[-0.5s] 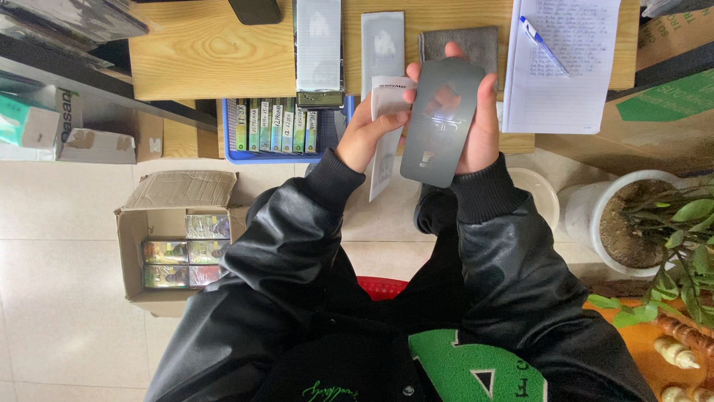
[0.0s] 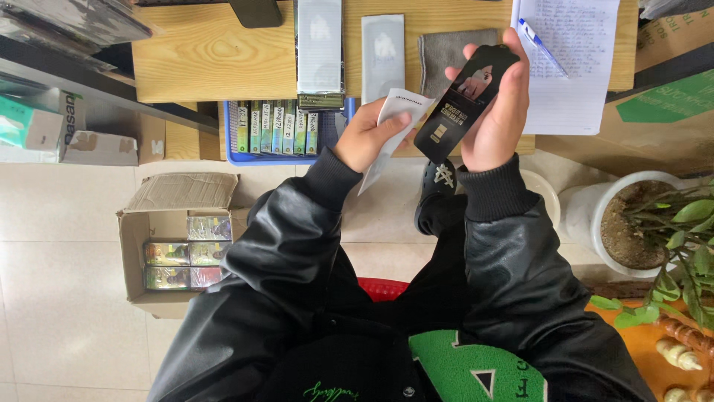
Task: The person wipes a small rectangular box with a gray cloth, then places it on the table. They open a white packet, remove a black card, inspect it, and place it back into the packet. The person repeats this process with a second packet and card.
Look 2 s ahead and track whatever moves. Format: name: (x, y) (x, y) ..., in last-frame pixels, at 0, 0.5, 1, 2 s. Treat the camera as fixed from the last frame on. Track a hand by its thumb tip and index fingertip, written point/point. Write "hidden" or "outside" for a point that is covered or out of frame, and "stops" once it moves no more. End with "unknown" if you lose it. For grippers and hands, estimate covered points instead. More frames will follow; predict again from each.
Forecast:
black card: (466, 104) (470, 84) (464, 85) (460, 89)
white packet: (389, 137) (391, 131) (393, 114) (388, 117)
left hand: (410, 119)/(409, 134) (398, 106)/(404, 103) (402, 111)/(404, 109) (400, 115)/(406, 112)
right hand: (524, 71)/(507, 39) (542, 68)/(536, 40) (536, 63)/(516, 49) (532, 65)/(509, 55)

